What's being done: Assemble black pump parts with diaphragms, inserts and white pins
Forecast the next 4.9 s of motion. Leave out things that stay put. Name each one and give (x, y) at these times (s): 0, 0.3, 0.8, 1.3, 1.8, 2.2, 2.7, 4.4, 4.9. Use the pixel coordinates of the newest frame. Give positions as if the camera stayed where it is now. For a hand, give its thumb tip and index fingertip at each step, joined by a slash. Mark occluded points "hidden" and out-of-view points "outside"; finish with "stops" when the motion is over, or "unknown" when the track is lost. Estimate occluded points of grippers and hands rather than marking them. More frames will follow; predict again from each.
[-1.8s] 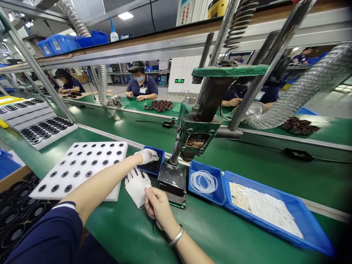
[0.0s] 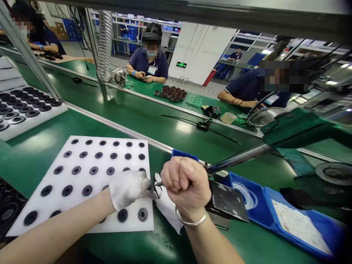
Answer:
thin metal insertion tool: (159, 184) (154, 186) (168, 187) (166, 188) (161, 171) (173, 171) (182, 177) (133, 135) (132, 136)
right hand: (183, 163)/(186, 188) (168, 167)/(173, 191) (189, 168)/(192, 196) (181, 170)/(183, 194) (172, 153)/(175, 161) (190, 150)/(193, 163) (196, 152)/(196, 169) (135, 125)/(141, 136) (134, 128)/(141, 137)

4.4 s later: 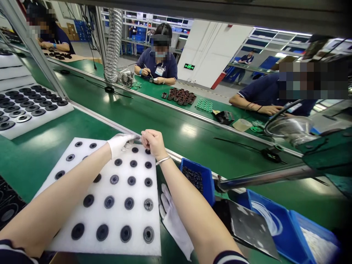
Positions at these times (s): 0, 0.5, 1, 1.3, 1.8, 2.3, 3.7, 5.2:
thin metal insertion tool: (140, 142) (139, 143) (148, 143) (156, 147) (153, 156) hidden (160, 160) hidden
handful of small black inserts: hidden hidden (132, 146) (144, 151) (147, 158) hidden (146, 165) hidden
left hand: (138, 137)/(137, 139) (137, 136)/(136, 136) (141, 140)/(139, 141) (153, 157)/(146, 154) (157, 165)/(151, 160) unknown
right hand: (142, 131)/(148, 143) (141, 134)/(149, 144) (149, 121)/(155, 134) (166, 122)/(171, 139) (156, 133)/(163, 151) (146, 143)/(152, 158) (184, 135)/(185, 159) (144, 166)/(152, 184)

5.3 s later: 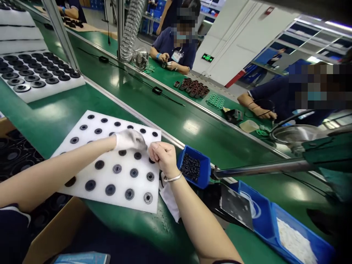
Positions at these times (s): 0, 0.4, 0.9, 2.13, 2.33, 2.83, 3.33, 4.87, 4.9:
thin metal insertion tool: hidden hidden (164, 152) (153, 171) (148, 172) (147, 174) (146, 175) hidden hidden
handful of small black inserts: hidden (134, 142) (139, 155) (147, 172) (143, 164) (135, 148) (137, 151) hidden hidden
right hand: (153, 141)/(158, 158) (151, 143)/(158, 159) (190, 131)/(192, 152) (167, 156)/(171, 179) (156, 162)/(160, 182) (152, 164)/(159, 182) (157, 160)/(167, 182) (149, 192)/(153, 214) (147, 194)/(153, 216)

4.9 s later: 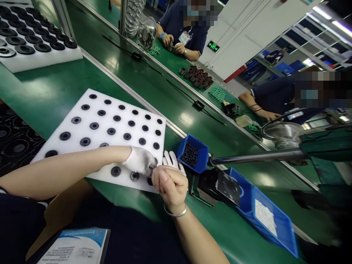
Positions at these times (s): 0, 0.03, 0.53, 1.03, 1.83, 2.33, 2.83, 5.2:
thin metal insertion tool: hidden hidden hidden hidden (159, 121) (166, 107) hidden hidden
handful of small black inserts: hidden hidden (144, 142) (146, 141) (144, 134) hidden hidden hidden
left hand: (154, 181)/(145, 176) (156, 174)/(149, 171) (154, 139)/(156, 142) (160, 140)/(154, 142) (152, 122)/(146, 129) (159, 111)/(148, 120) unknown

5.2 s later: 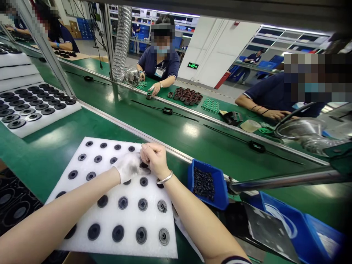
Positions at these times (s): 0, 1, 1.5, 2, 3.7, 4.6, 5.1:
thin metal insertion tool: hidden (147, 163) (138, 167) (132, 171) (197, 211) (176, 233) hidden
handful of small black inserts: hidden hidden hidden hidden (159, 192) (144, 217) hidden
right hand: (143, 144)/(148, 160) (159, 137)/(170, 159) (136, 162)/(151, 181) (134, 170)/(146, 187) (216, 186)/(226, 212) (196, 196)/(207, 223) (144, 225)/(167, 256)

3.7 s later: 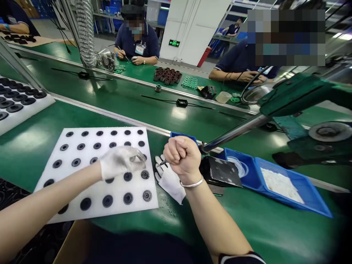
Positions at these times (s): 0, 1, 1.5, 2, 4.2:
thin metal insertion tool: (163, 163) (141, 176) hidden hidden hidden
handful of small black inserts: (138, 159) (127, 180) hidden hidden hidden
left hand: (138, 163)/(139, 158) (139, 181)/(137, 179) unknown
right hand: (176, 141)/(185, 159) (153, 146)/(165, 165) (113, 172)/(135, 191) (110, 168)/(126, 181) (106, 211)/(127, 220)

